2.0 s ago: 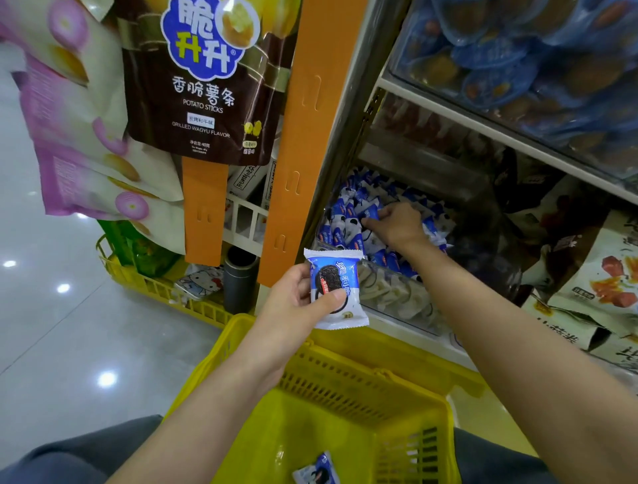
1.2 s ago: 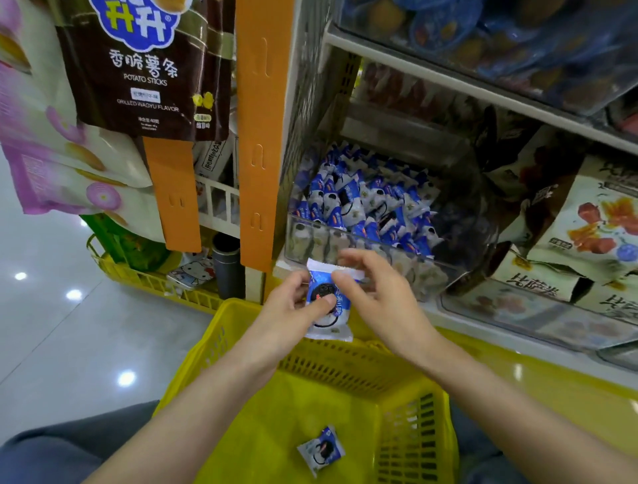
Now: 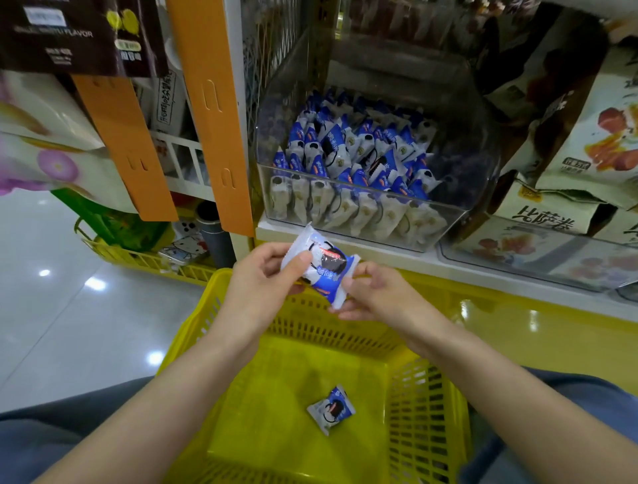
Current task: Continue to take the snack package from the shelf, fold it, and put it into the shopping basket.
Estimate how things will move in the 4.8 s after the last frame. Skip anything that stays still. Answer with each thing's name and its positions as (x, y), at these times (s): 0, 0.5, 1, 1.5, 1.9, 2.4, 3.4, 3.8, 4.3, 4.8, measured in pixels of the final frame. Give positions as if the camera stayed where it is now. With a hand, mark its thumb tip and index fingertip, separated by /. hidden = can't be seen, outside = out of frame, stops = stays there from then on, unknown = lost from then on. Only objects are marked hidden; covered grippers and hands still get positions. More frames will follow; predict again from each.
blue and white cookie packet: (321, 265) (323, 299) (324, 312) (327, 285) (316, 286) (315, 291) (318, 281) (317, 258) (326, 272) (297, 216)
left hand: (307, 252)/(309, 247) (323, 265)/(329, 272) (328, 270)/(325, 290) (339, 281)/(329, 267) (332, 270)/(339, 260) (329, 272)/(340, 261) (315, 253)/(297, 230) (315, 249)/(306, 257) (327, 259)/(337, 260) (294, 202)/(303, 193)
right hand: (336, 281)/(336, 280) (325, 276)/(332, 270) (327, 280)/(330, 280) (346, 253)/(333, 259) (318, 286)/(322, 260) (320, 278)/(318, 265) (334, 274)/(314, 268) (341, 247)/(322, 259) (342, 243)/(328, 251) (380, 137)/(389, 137)

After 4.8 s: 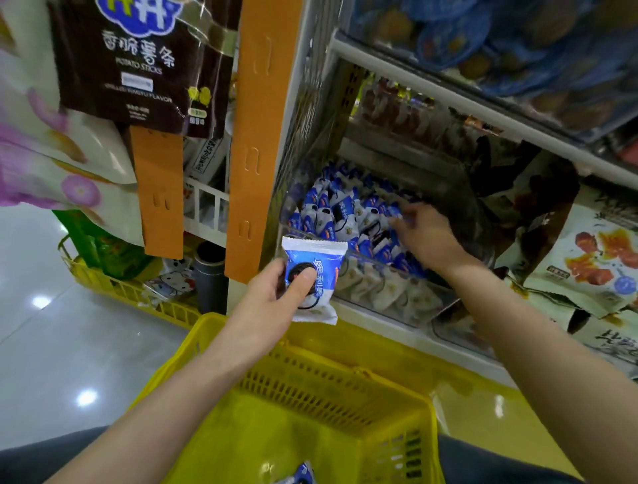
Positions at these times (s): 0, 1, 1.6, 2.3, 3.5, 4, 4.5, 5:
blue and white cookie packet: (311, 279) (327, 295) (343, 310) (371, 219) hidden hidden hidden hidden
blue and white cookie packet: (395, 213) (364, 282) (301, 289) (308, 298) (328, 330) (320, 357) (321, 366) (320, 334)
left hand: (311, 267)/(319, 258) (318, 295)/(335, 284) (327, 305)/(330, 288) (307, 280)/(312, 261) (327, 304)/(337, 309) (323, 334)/(330, 331) (329, 325)/(331, 336) (301, 301)/(305, 313)
right hand: (387, 216)/(395, 216) (356, 284)/(368, 279) (338, 317)/(343, 294) (364, 231)/(379, 236) (340, 290)/(346, 267) (336, 329)/(327, 330) (330, 336)/(333, 336) (331, 359)/(329, 339)

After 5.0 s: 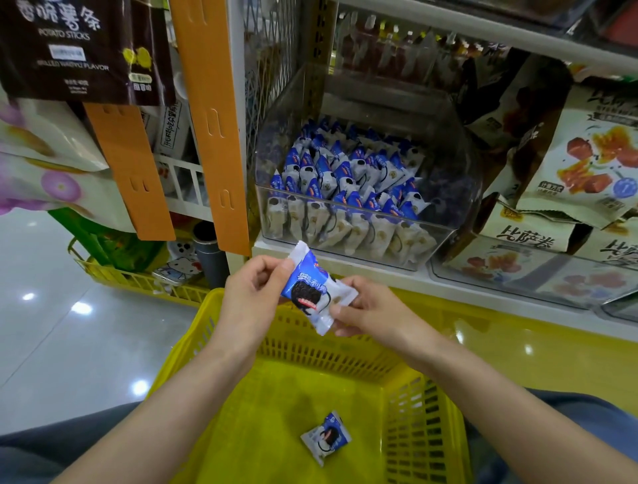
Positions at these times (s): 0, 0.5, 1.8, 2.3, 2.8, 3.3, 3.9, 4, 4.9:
blue and white cookie packet: (314, 288) (318, 318) (330, 309) (312, 286) (319, 284) (327, 287) (325, 291) (324, 289) (319, 311)
left hand: (289, 258)/(295, 270) (318, 279)/(318, 295) (316, 277)/(324, 289) (308, 272)/(319, 268) (319, 281)/(318, 255) (324, 298)/(326, 271) (310, 293)/(306, 294) (307, 290)/(302, 293) (302, 305)/(297, 304)
right hand: (328, 310)/(326, 293) (319, 290)/(319, 292) (315, 291)/(319, 283) (316, 316)/(311, 299) (333, 279)/(327, 267) (335, 273)/(332, 271) (323, 285)/(328, 279) (322, 285)/(334, 277) (310, 314)/(332, 299)

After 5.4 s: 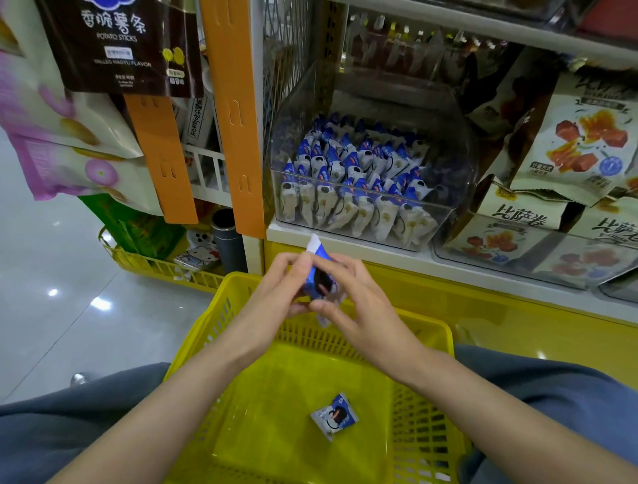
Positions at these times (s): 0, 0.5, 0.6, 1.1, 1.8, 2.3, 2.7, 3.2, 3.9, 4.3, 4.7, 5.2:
blue and white cookie packet: (321, 278) (319, 270) (324, 267) (389, 137) (371, 165) hidden hidden hidden hidden hidden hidden hidden
blue and white cookie packet: hidden hidden hidden hidden hidden (396, 164) (396, 167) (386, 138) (344, 276) (343, 258) (341, 280) (315, 294)
left hand: (311, 258)/(322, 264) (302, 237)/(326, 247) (305, 229)/(326, 248) (347, 174)/(341, 176) (341, 178)/(335, 191) (341, 177)/(336, 190) (343, 181)/(337, 192) (343, 171)/(348, 154) (359, 275)/(359, 269) (342, 253)/(348, 265) (336, 274)/(346, 267) (301, 278)/(309, 274)
right hand: (308, 300)/(306, 248) (323, 284)/(324, 258) (326, 280)/(328, 255) (394, 134)/(404, 118) (357, 168)/(373, 177) (392, 165)/(399, 169) (388, 180)/(393, 183) (400, 115)/(404, 116) (356, 245)/(353, 249) (368, 233)/(344, 242) (330, 286)/(342, 258) (323, 284)/(315, 277)

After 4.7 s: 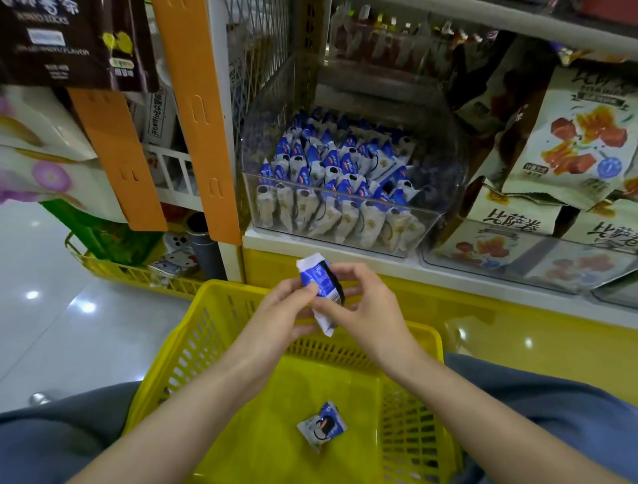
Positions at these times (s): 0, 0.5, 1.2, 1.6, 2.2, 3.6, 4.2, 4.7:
blue and white cookie packet: (321, 292) (294, 308) (311, 303) (305, 316) (312, 314) (388, 127) (367, 151) hidden
left hand: (316, 286)/(328, 278) (279, 289)/(287, 285) (301, 299)/(314, 298) (296, 293)/(289, 310) (296, 312)/(311, 307) (315, 171)/(317, 161) (313, 187)/(311, 198) (311, 187)/(309, 199)
right hand: (309, 299)/(323, 268) (302, 297)/(294, 288) (303, 295)/(311, 288) (293, 312)/(306, 292) (307, 307)/(313, 289) (388, 132)/(402, 111) (363, 158)/(374, 146) (378, 151)/(374, 154)

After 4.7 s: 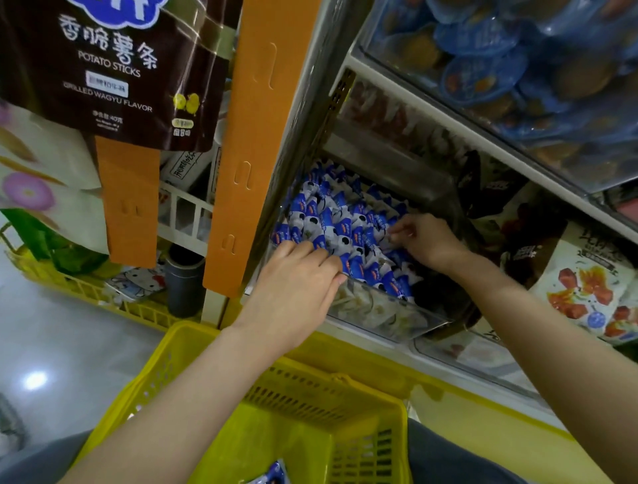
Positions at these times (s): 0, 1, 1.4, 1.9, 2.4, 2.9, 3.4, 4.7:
blue and white cookie packet: hidden (392, 236) (387, 269) (308, 425) (314, 381) (304, 418) (315, 448) (333, 392)
left hand: (339, 274)/(328, 278) (345, 268)/(343, 265) (339, 284)/(342, 277) (310, 379)/(303, 404) (312, 393)/(303, 374) (305, 385)/(312, 400) (307, 395)/(311, 410) (323, 406)/(324, 378)
right hand: (392, 232)/(385, 231) (396, 241)/(400, 242) (403, 258)/(409, 255) (314, 389)/(318, 397) (341, 361)/(342, 369) (306, 399)/(310, 386) (316, 406)/(318, 405) (330, 397)/(321, 384)

